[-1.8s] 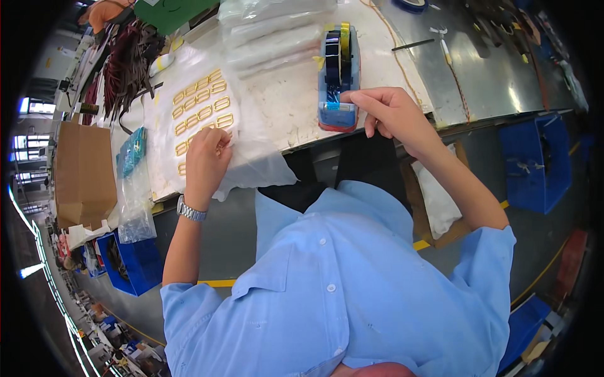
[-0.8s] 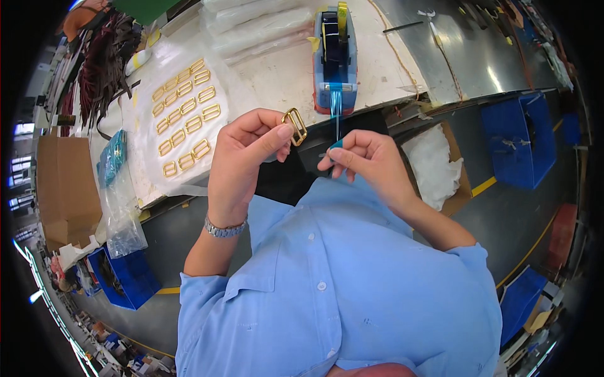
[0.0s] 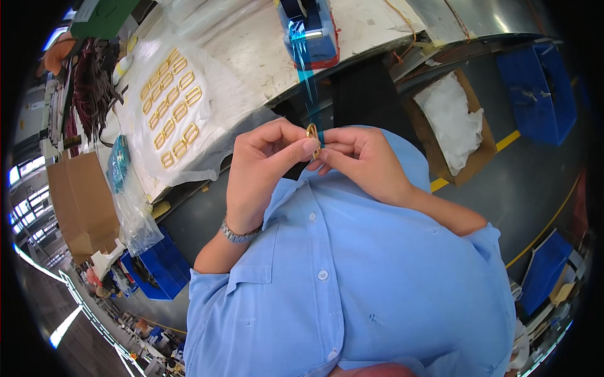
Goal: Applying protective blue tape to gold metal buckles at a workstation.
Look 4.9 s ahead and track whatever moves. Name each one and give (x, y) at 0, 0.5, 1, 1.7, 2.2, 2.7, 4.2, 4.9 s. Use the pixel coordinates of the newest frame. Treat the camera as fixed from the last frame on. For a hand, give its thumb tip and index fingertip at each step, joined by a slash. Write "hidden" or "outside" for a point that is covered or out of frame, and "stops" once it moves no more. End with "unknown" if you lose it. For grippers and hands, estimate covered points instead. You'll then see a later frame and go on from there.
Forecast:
gold metal buckle: (312, 140) (315, 132) (321, 132) (321, 125) (315, 117) (312, 105) (302, 69) (303, 62)
blue protective tape strip: (308, 90) (308, 86) (310, 87) (310, 84) (308, 75) (305, 66) (300, 45) (300, 44)
left hand: (311, 144)/(310, 144) (312, 132)/(311, 135) (303, 125)/(308, 121) (315, 120)/(327, 126) (307, 115)/(317, 120) (309, 124)/(305, 116) (285, 79)/(282, 78) (304, 84)/(304, 81)
right hand: (319, 153)/(307, 148) (314, 151)/(305, 142) (320, 148)/(309, 138) (322, 150)/(322, 150) (316, 138)/(310, 96) (313, 117)/(305, 102) (296, 81)/(296, 74) (300, 67)/(296, 59)

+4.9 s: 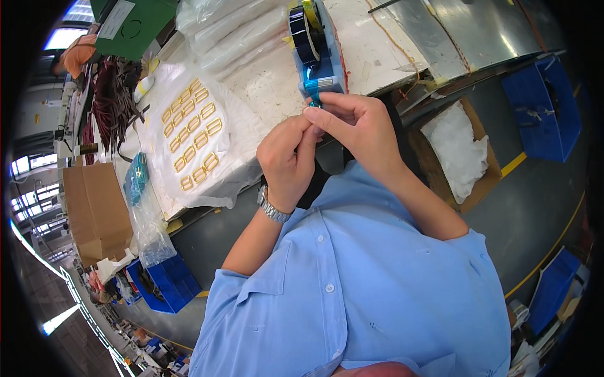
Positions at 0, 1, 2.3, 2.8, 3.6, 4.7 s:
gold metal buckle: (314, 106) (308, 149) (277, 103) stops
gold metal buckle: (211, 162) (211, 162) (211, 162) (208, 158) (297, 146) (321, 138)
blue protective tape strip: (311, 90) (311, 78) (311, 78) (309, 81) (328, 117) (316, 103)
left hand: (315, 126)/(315, 122) (297, 152)/(310, 154) (206, 145)/(197, 137) (210, 166)/(207, 164) (294, 151)/(296, 147) (319, 134)/(319, 138)
right hand: (312, 112)/(308, 102) (318, 152)/(305, 140) (372, 96)/(361, 90) (320, 75)/(323, 75) (336, 146)/(335, 152) (325, 152)/(321, 148)

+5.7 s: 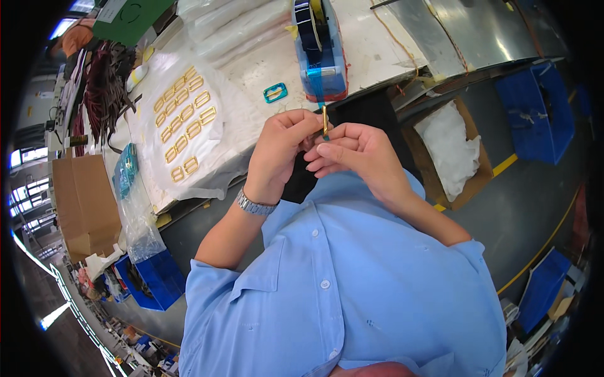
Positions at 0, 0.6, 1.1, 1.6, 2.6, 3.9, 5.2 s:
gold metal buckle: (326, 123) (320, 109) (319, 107) (319, 120) (314, 100) (307, 144) hidden
blue protective tape strip: (318, 89) (316, 82) (317, 83) (317, 87) (314, 79) (318, 66) (320, 66)
left hand: (316, 118)/(323, 127) (316, 109)/(319, 120) (315, 125)/(315, 119) (320, 115)/(320, 126) (304, 100)/(298, 102) (294, 156)/(296, 132) (288, 96)/(289, 80)
right hand: (326, 142)/(322, 143) (317, 129)/(312, 100) (312, 125)/(308, 106) (327, 139)/(315, 134) (313, 115)/(312, 100) (317, 157)/(303, 129) (319, 75)/(319, 75)

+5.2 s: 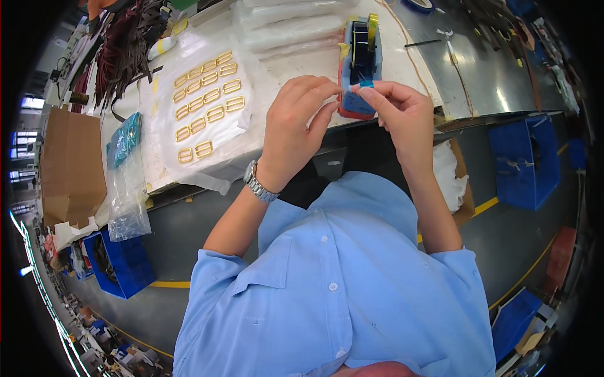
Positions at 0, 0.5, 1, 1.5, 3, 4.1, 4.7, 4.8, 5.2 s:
gold metal buckle: (204, 149) (206, 148) (208, 147) (195, 135) (354, 121) (356, 114) (347, 126) (349, 124) (353, 119)
blue protective tape strip: (363, 86) (366, 108) (366, 108) (356, 111) (351, 98) stops
left hand: (330, 104)/(338, 91) (236, 124)/(238, 115) (208, 150)/(204, 147) (193, 137)/(191, 134) (343, 114)/(344, 119) (344, 110)/(354, 119) (337, 126)/(346, 133) (337, 124)/(344, 131) (341, 122)/(349, 133)
right hand: (363, 94)/(360, 94) (363, 132)/(357, 139) (364, 131)/(356, 134) (359, 134)/(348, 134) (355, 134)/(344, 128) (369, 130)/(351, 124) (359, 139)/(353, 124) (352, 141)/(350, 108) (350, 132)/(346, 111)

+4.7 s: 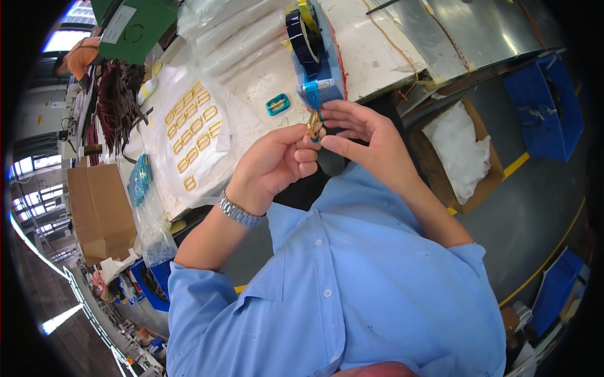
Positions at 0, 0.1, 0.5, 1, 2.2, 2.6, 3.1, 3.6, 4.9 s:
gold metal buckle: (314, 124) (315, 123) (317, 117) (316, 120) (311, 111) (311, 107) (311, 110) (321, 134) (275, 104)
blue protective tape strip: (312, 97) (312, 97) (314, 93) (313, 96) (313, 89) (311, 90) (312, 91) (309, 83) (309, 83)
left hand: (307, 126)/(318, 132) (308, 124)/(316, 130) (310, 121)/(322, 131) (314, 135)/(313, 127) (295, 103)/(290, 120) (298, 125)/(304, 127) (305, 119)/(301, 111) (313, 133)/(311, 129) (275, 118)/(267, 101)
right hand: (327, 137)/(323, 120) (319, 141)/(314, 104) (314, 133)/(310, 109) (314, 130)/(307, 117) (308, 132)/(305, 108) (309, 121)/(304, 110) (307, 123)/(303, 106) (315, 137)/(310, 131) (313, 138)/(306, 131)

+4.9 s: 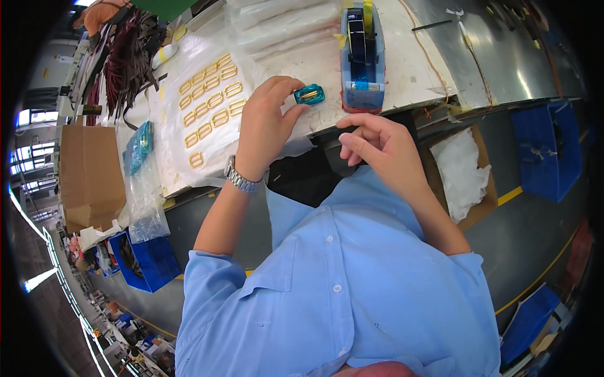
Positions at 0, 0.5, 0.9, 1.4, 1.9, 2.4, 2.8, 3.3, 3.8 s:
gold metal buckle: (196, 160) (196, 160) (196, 160) (196, 160) (195, 155) (298, 137) (356, 128) (360, 125) (360, 125)
blue protective tape strip: (360, 80) (360, 76) (363, 87) (367, 106) (360, 109) (360, 110) (355, 100) stops
left hand: (306, 108)/(302, 90) (313, 98)/(310, 81) (324, 106)/(323, 93) (187, 131)/(187, 127) (195, 164)/(195, 159) (275, 129)/(282, 128) (348, 120)/(346, 125) (354, 116)/(351, 123) (347, 119)/(353, 120)
right hand: (347, 136)/(339, 127) (363, 80)/(365, 84) (370, 91)/(364, 95) (366, 133)/(359, 138) (363, 134)/(355, 135) (362, 138)/(350, 132) (359, 142)/(347, 135) (352, 140)/(345, 132) (357, 138)/(348, 129)

